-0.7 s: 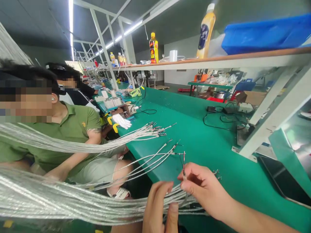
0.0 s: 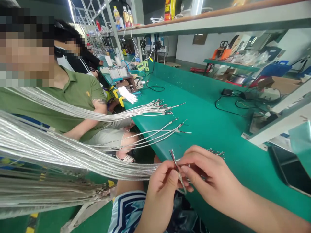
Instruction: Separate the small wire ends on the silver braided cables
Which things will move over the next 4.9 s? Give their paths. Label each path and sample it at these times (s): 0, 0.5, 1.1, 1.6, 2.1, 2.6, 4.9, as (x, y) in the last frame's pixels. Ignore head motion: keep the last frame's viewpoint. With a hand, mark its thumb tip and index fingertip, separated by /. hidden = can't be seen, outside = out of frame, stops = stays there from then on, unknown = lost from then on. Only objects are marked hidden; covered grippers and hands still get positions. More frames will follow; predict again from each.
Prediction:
silver braided cable: (179, 175) (179, 173) (183, 177) (180, 177) (187, 180) (181, 172) (154, 190)
left hand: (178, 167)/(186, 171) (186, 172)/(181, 181) (185, 175)/(184, 185) (181, 177)/(182, 185) (188, 182)/(185, 190) (179, 174)/(183, 175) (152, 201)/(151, 198)
right hand: (186, 167)/(179, 170) (180, 170)/(182, 178) (180, 180)/(188, 180) (177, 180)/(187, 181) (189, 181)/(195, 184) (186, 172)/(189, 178) (159, 194)/(160, 200)

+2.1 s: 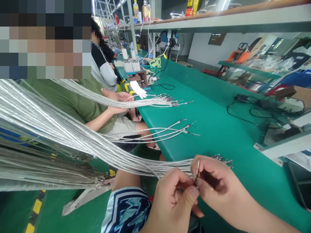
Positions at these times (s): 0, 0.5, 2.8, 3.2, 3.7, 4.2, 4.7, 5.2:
silver braided cable: (196, 183) (190, 173) (157, 186) (165, 190) (164, 191) (167, 194) (167, 193) (168, 190)
left hand: (199, 186)/(193, 193) (187, 175)/(192, 176) (154, 197)/(154, 194) (161, 190)/(162, 192) (160, 195)/(162, 193) (167, 195)/(165, 194) (166, 194)/(165, 195) (166, 191)/(164, 191)
right hand: (197, 184)/(205, 188) (195, 175)/(198, 181) (162, 191)/(162, 197) (166, 189)/(168, 194) (168, 193)/(169, 197) (170, 196)/(171, 197) (167, 194)/(171, 196) (168, 191)/(172, 193)

